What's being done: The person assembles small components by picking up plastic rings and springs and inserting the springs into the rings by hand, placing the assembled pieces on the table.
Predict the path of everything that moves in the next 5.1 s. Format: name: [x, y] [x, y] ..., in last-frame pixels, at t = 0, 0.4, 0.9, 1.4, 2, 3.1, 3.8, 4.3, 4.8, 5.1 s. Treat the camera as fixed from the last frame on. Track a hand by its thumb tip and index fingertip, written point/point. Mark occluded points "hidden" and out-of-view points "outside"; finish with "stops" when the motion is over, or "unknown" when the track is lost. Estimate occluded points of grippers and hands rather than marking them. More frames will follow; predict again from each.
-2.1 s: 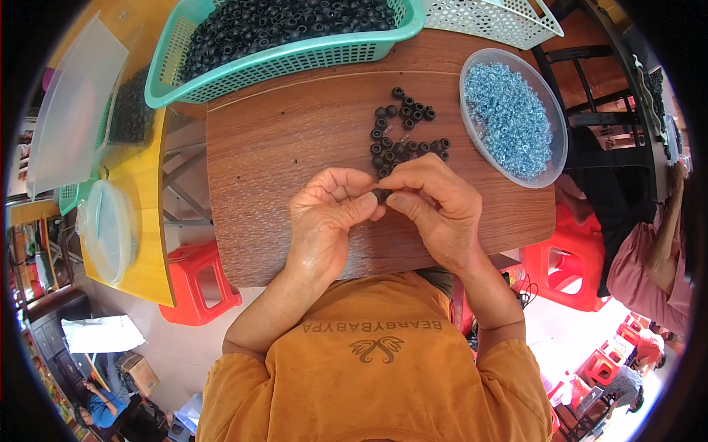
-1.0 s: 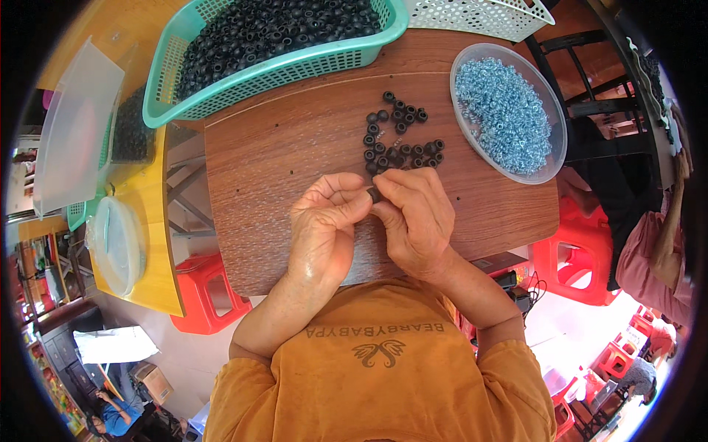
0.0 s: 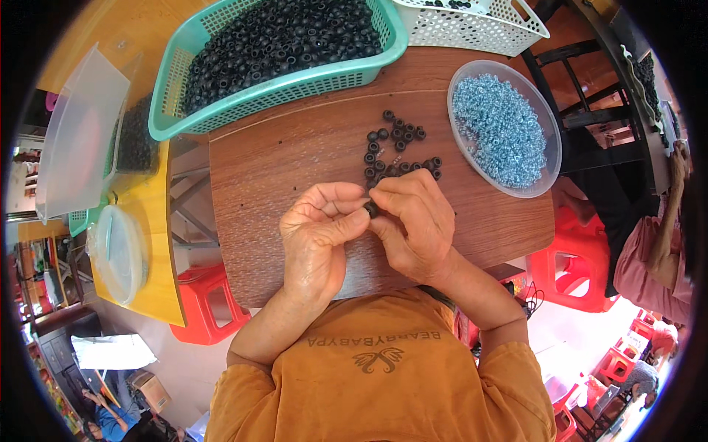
black plastic ring: [371, 209] [369, 214] [371, 211] [363, 208] [364, 206] [449, 4] hidden hidden hidden hidden
black plastic ring: [374, 148] [374, 148] [374, 148] [374, 148] [374, 148] hidden [354, 188] [366, 195] [369, 208] [372, 215]
left hand: [362, 217]/[351, 192] [363, 218]/[350, 194] [367, 221]/[342, 187] [359, 217]/[329, 185] [359, 209]/[339, 187] [355, 165]/[348, 153] [347, 194]/[341, 175] [364, 204]/[354, 180] [364, 215]/[361, 202] [364, 225]/[360, 210]
right hand: [375, 219]/[382, 197] [373, 223]/[375, 203] [384, 218]/[389, 208] [375, 218]/[378, 199] [374, 214]/[377, 207] [457, 22]/[454, 10] [379, 198]/[379, 183] [373, 210]/[373, 191] [377, 217]/[375, 202] [378, 220]/[379, 210]

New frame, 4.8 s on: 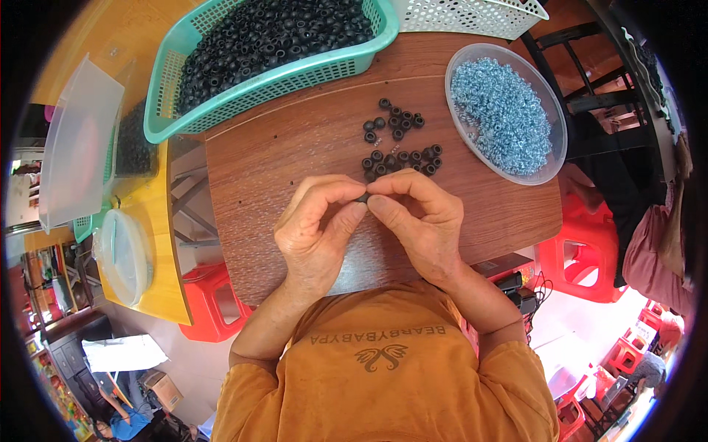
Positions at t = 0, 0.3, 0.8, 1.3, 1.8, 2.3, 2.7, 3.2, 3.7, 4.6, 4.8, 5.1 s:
black plastic ring: [363, 198] [366, 204] [358, 218] [349, 203] [345, 196] [342, 193] [345, 190] [360, 206] [343, 181] [340, 178] [343, 188] [355, 200]
small black plastic plunger: hidden hidden hidden hidden hidden hidden hidden hidden [339, 214] [356, 206] [373, 193] [365, 199]
left hand: [361, 206]/[356, 192] [362, 216]/[356, 201] [359, 226]/[344, 203] [337, 206]/[340, 190] [329, 200]/[334, 186] [331, 196]/[331, 186] [341, 194]/[329, 180] [363, 213]/[350, 195] [332, 185]/[336, 172] [326, 187]/[329, 171] [337, 195]/[330, 176] [351, 208]/[338, 189]
right hand: [374, 207]/[371, 192] [376, 211]/[376, 200] [368, 224]/[373, 212] [360, 236]/[365, 230] [375, 203]/[368, 193] [385, 144]/[384, 140] [383, 165]/[389, 161] [373, 208]/[384, 207] [364, 205]/[375, 200] [366, 214]/[366, 203] [376, 206]/[383, 191] [374, 207]/[377, 194]

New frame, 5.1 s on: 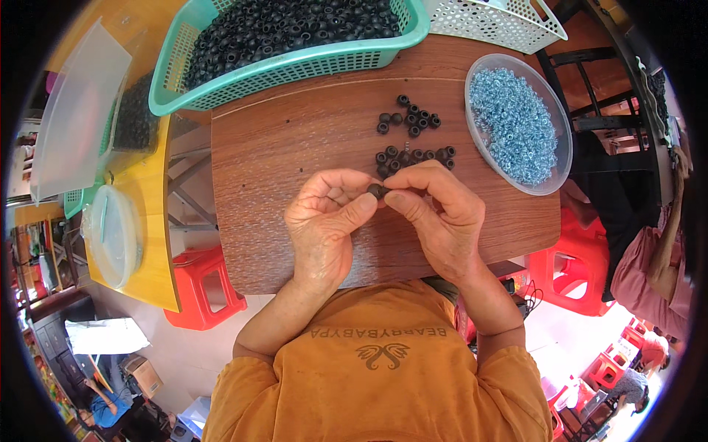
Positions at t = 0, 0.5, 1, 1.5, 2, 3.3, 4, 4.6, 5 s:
black plastic ring: [375, 192] [380, 197] [381, 194] [383, 201] [383, 196] hidden [474, 79] hidden hidden
black plastic ring: [383, 128] [383, 128] [383, 128] [383, 128] [383, 128] [383, 128] [383, 128] [376, 148] [371, 161]
left hand: [369, 200]/[357, 180] [376, 208]/[365, 187] [376, 201]/[368, 185] [373, 202]/[367, 196] [372, 200]/[363, 193] [377, 199]/[366, 195] [355, 155]/[351, 143] [369, 133]/[362, 122] [361, 157]/[360, 145]
right hand: [392, 201]/[397, 188] [398, 202]/[397, 191] [396, 203]/[396, 187] [397, 211]/[397, 187] [397, 204]/[398, 182] [392, 202]/[395, 187] [471, 94]/[478, 74] [457, 46]/[455, 32] [388, 170]/[385, 155]

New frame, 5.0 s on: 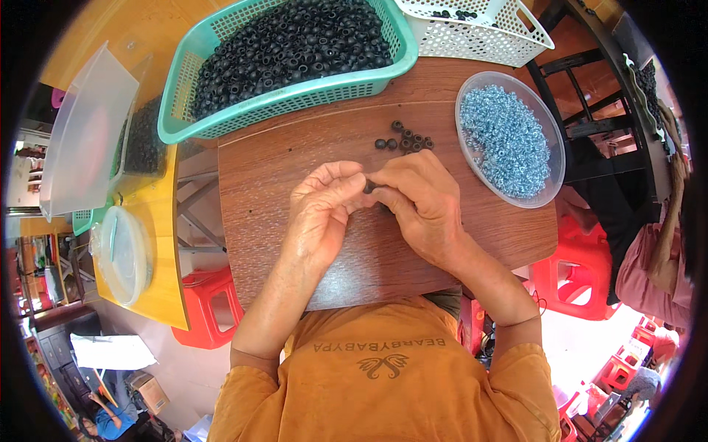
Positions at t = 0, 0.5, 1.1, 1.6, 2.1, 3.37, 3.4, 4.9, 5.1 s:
black plastic ring: [368, 186] [361, 196] [360, 228] [364, 222] [370, 214] [360, 208] stops
small metal spring: [401, 169] [401, 169] [401, 169] hidden hidden [360, 208] stops
left hand: [358, 184]/[356, 172] [350, 195]/[346, 176] [353, 226]/[351, 213] [354, 224]/[353, 214] [360, 218]/[359, 207] [352, 215]/[348, 203] stops
right hand: [383, 195]/[379, 181] [378, 204]/[367, 188] [382, 215]/[373, 203] [402, 168]/[402, 165] [389, 206]/[385, 197] [399, 240]/[386, 217] [403, 240]/[390, 219] [334, 40]/[329, 33] [338, 61]/[329, 48]

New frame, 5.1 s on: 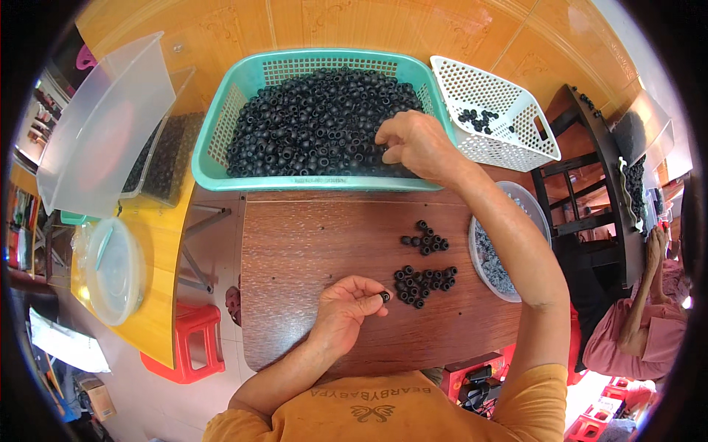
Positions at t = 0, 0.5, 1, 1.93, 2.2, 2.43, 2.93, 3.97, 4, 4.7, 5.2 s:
small black plastic plunger: hidden hidden hidden hidden hidden hidden hidden [400, 136] [407, 152] [414, 246] [414, 306]
small black plastic piece: [383, 148] [426, 121] hidden hidden hidden hidden hidden hidden hidden hidden hidden
right hand: [390, 157]/[384, 142] [433, 125]/[431, 119] [447, 113]/[443, 104] [391, 123]/[390, 126] [395, 124]/[387, 122] [394, 123]/[386, 122] [364, 120]/[349, 116] [410, 138]/[405, 137] [417, 155]/[411, 153] [398, 304]/[404, 299] [411, 314]/[420, 306]

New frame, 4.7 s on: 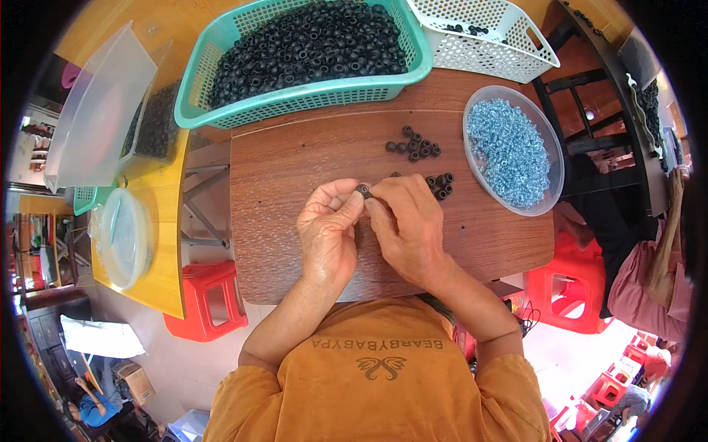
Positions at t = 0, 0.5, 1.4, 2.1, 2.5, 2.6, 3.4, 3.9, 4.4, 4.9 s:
black plastic ring: [363, 191] [373, 201] [379, 215] [385, 215] [385, 216] [385, 214] [392, 214] [388, 209] [393, 210] [390, 216]
small black plastic plunger: [376, 134] [389, 204] [389, 215] [392, 213] hidden hidden hidden hidden hidden hidden
small metal spring: [363, 190] [373, 201] hidden hidden hidden hidden hidden hidden hidden hidden
left hand: [354, 197]/[348, 186] [363, 206]/[355, 194] [372, 219]/[366, 205] [375, 217]/[371, 207] [379, 217]/[372, 209] [377, 215]/[371, 208] [383, 216]/[380, 204] [378, 209]/[371, 199] [381, 208]/[378, 195] [384, 217]/[375, 198]
right hand: [374, 206]/[377, 197] [390, 215]/[394, 201] [398, 220]/[395, 208] [397, 221]/[395, 207] [393, 222]/[392, 208] [394, 220]/[391, 208] [398, 222]/[399, 208] [393, 226]/[400, 200] [395, 221]/[404, 195] [388, 226]/[394, 199]

